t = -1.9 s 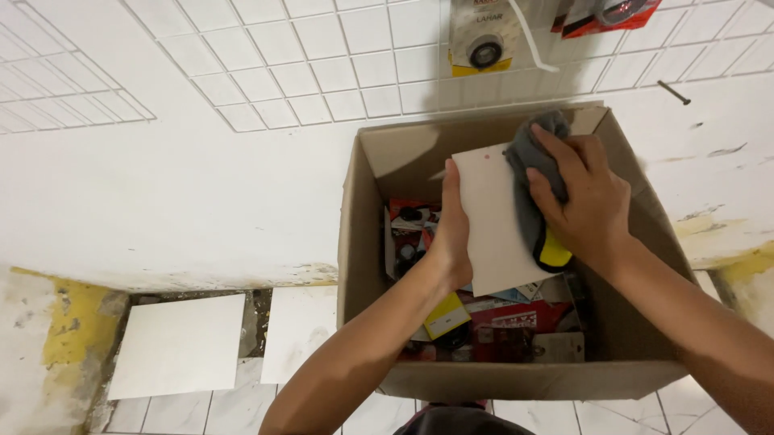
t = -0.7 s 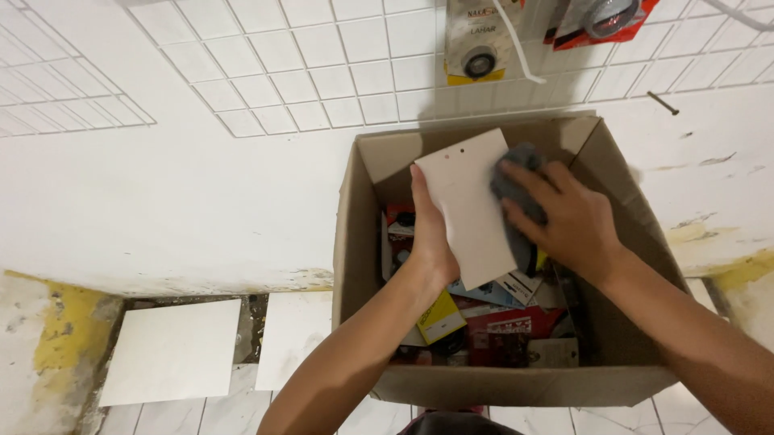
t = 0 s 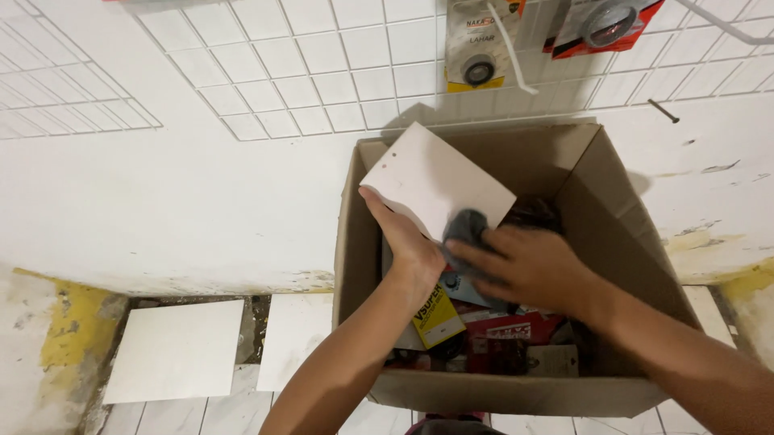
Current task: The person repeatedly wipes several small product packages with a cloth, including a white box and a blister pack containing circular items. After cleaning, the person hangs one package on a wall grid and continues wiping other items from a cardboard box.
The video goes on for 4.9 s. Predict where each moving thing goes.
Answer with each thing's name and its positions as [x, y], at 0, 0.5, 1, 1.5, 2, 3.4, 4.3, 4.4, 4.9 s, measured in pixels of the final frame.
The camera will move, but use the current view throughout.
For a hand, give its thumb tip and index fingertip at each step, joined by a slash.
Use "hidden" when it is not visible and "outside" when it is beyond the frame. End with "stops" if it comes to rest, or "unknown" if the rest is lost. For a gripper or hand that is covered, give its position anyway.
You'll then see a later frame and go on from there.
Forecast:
blister pack of ring seals with white back: [438, 191] [435, 187] [473, 213] [497, 233] [499, 231] [525, 229] [506, 185] stops
gray and yellow cloth: [467, 239] [477, 234] [516, 201] [534, 204] [492, 223] [498, 222] [577, 203] [581, 192] [487, 196]
left hand: [355, 185]/[396, 180] [349, 183]/[398, 176] [410, 168]/[450, 185] [445, 172]/[479, 195] [447, 176]/[474, 200] [463, 183]/[513, 198] [487, 178]/[446, 159] [471, 183]/[480, 165] [502, 213]/[495, 184]
right hand: [474, 277]/[450, 248] [477, 270]/[460, 232] [507, 211]/[508, 165] [521, 191]/[529, 150] [488, 260]/[485, 226] [487, 249]/[478, 209] [537, 196]/[551, 151] [537, 196]/[559, 147] [504, 235]/[482, 200]

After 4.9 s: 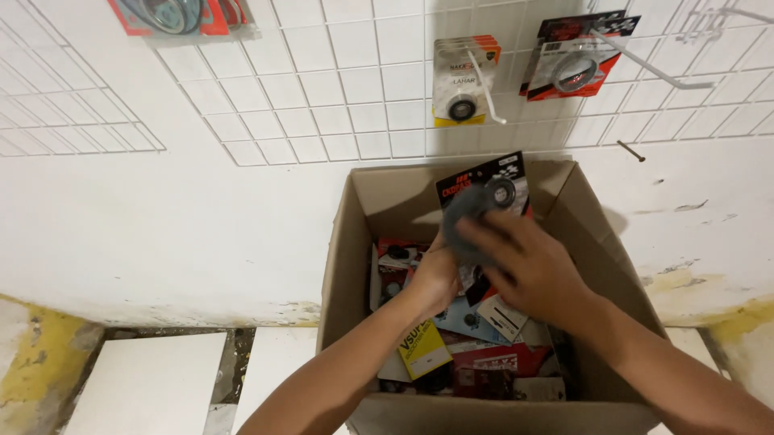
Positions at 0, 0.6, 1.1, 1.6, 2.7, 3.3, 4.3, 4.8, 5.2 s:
blister pack of ring seals with white back: [490, 217] [483, 247] [481, 239] [462, 232] [452, 223] [460, 229] [486, 256] [481, 250] [479, 246]
gray and yellow cloth: [469, 225] [459, 237] [464, 234] [471, 236] [502, 253] [502, 238] [504, 201] [502, 197] [481, 212]
left hand: [483, 242]/[478, 216] [422, 202]/[474, 218] [444, 210]/[484, 217] [423, 200]/[459, 196] [402, 200]/[443, 199] [415, 199]/[453, 201] [440, 210]/[485, 221] [433, 204]/[481, 209] [438, 187]/[472, 200]
right hand: [485, 262]/[464, 227] [496, 256]/[459, 252] [503, 261]/[465, 245] [506, 270]/[472, 231] [509, 270]/[513, 251] [499, 271]/[492, 238] [523, 235]/[501, 196] [524, 233]/[502, 198] [507, 242]/[485, 222]

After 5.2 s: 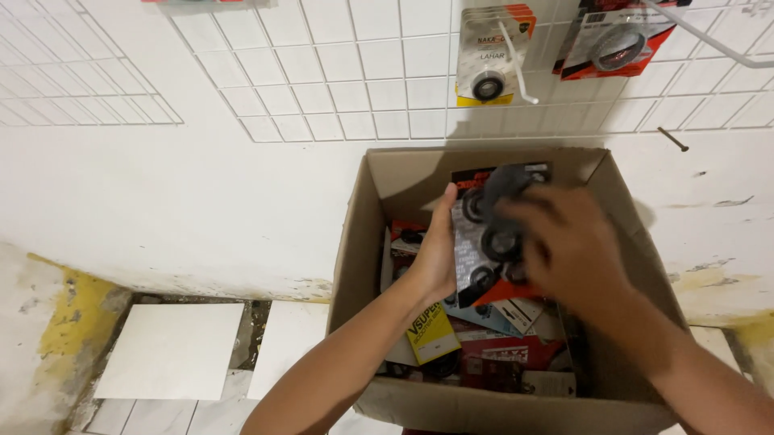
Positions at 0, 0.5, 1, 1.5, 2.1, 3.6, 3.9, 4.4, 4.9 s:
blister pack of ring seals with white back: [501, 236] [510, 254] [513, 258] [509, 260] [505, 239] [491, 225] [506, 243] [500, 238] [509, 253]
gray and yellow cloth: [505, 199] [520, 208] [526, 194] [523, 202] [493, 255] [486, 278] [540, 194] [534, 194] [525, 196]
left hand: [461, 171]/[495, 187] [478, 190]/[478, 197] [478, 205]/[521, 208] [479, 198]/[530, 221] [456, 181]/[503, 216] [425, 179]/[488, 182] [451, 185]/[507, 215] [439, 183]/[500, 193] [455, 181]/[515, 207]
right hand: [532, 233]/[509, 210] [533, 230]/[530, 180] [533, 216]/[528, 172] [535, 234]/[525, 190] [515, 286]/[494, 251] [510, 309]/[483, 272] [553, 226]/[549, 178] [548, 227]/[548, 177] [538, 221]/[534, 180]

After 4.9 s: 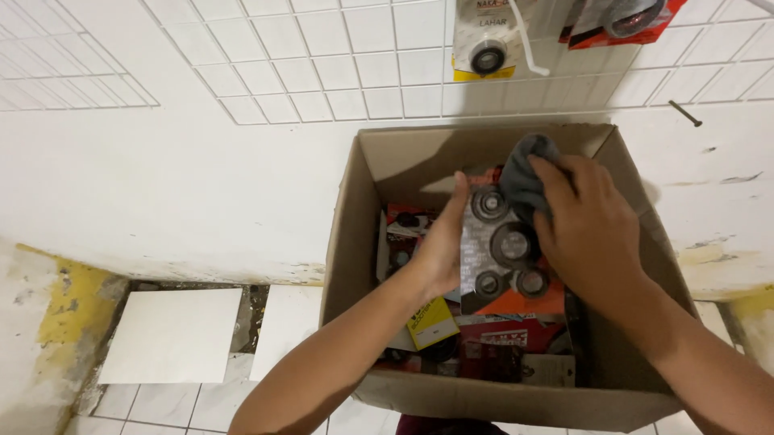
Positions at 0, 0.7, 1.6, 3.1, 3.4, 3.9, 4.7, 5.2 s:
blister pack of ring seals with white back: [510, 240] [514, 238] [523, 238] [510, 236] [492, 215] [481, 200] [506, 220] [465, 176]
gray and yellow cloth: [527, 178] [493, 211] [500, 195] [494, 207] [503, 219] [556, 182] [483, 220] [497, 257]
left hand: [452, 164]/[517, 190] [463, 182]/[507, 189] [472, 181]/[524, 187] [458, 168]/[509, 177] [419, 157]/[494, 164] [454, 164]/[456, 166] [445, 167]/[508, 189] [435, 155]/[393, 169]
right hand: [541, 204]/[538, 160] [500, 253]/[488, 203] [518, 234]/[502, 178] [509, 244]/[499, 202] [505, 252]/[498, 204] [509, 224]/[527, 160] [483, 254]/[479, 200] [526, 246]/[545, 220]

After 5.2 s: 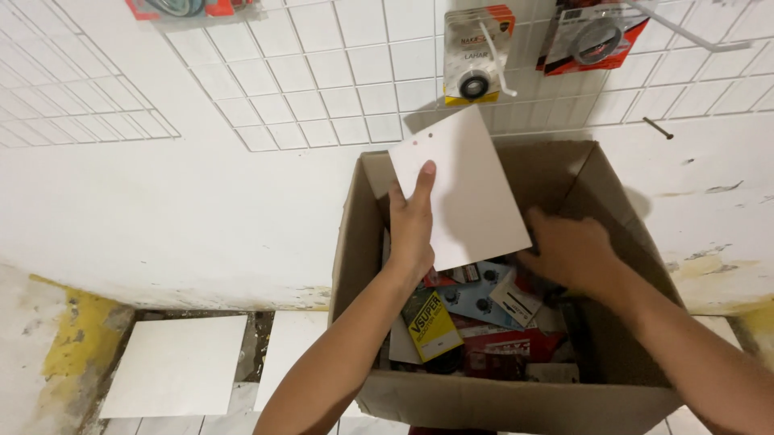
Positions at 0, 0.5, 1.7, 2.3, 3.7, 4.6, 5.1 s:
blister pack of ring seals with white back: [461, 188] [473, 233] hidden hidden outside outside hidden
gray and yellow cloth: [496, 265] [512, 301] hidden hidden hidden hidden hidden
left hand: [432, 168]/[395, 186] [436, 179]/[466, 165] unknown
right hand: [523, 255]/[539, 230] [479, 240]/[468, 205] unknown

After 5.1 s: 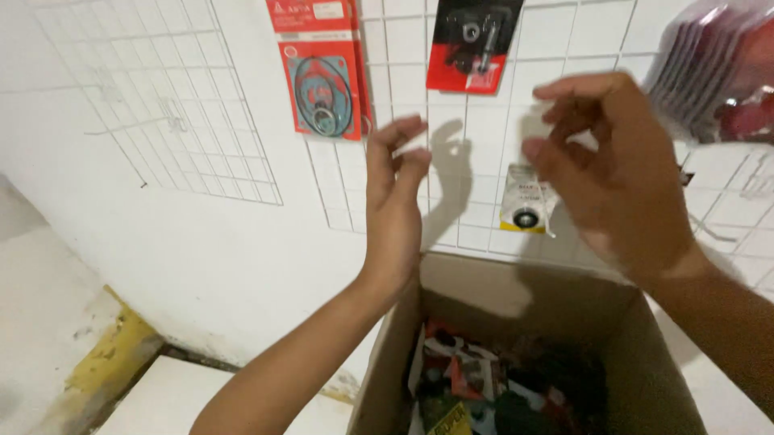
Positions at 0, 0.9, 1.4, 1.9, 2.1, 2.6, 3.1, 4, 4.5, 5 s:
gray and yellow cloth: hidden outside [536, 357] [530, 333] [558, 315] [562, 334] [547, 344] [503, 339] [509, 316] [528, 316]
small blue package with white back: hidden hidden outside [545, 430] [564, 402] [521, 397] [511, 397] hidden hidden hidden
small red and clear parts packet: hidden hidden hidden hidden hidden [576, 429] outside [504, 305] [494, 320] [504, 332]
left hand: [422, 159]/[420, 124] [508, 355]/[500, 349] outside [543, 409]/[549, 405] [545, 366]/[545, 369] [513, 352]/[502, 347] [576, 392]/[588, 410] [479, 278]/[520, 304] [473, 295]/[514, 309] [484, 302]/[521, 324]
right hand: [529, 152]/[545, 102] [559, 396]/[534, 390] [567, 370]/[534, 334] [532, 340]/[528, 314] [568, 326]/[552, 288] [556, 347]/[564, 307] [546, 352]/[546, 319] [494, 368]/[486, 334] [504, 346]/[505, 325] [514, 342]/[514, 316]

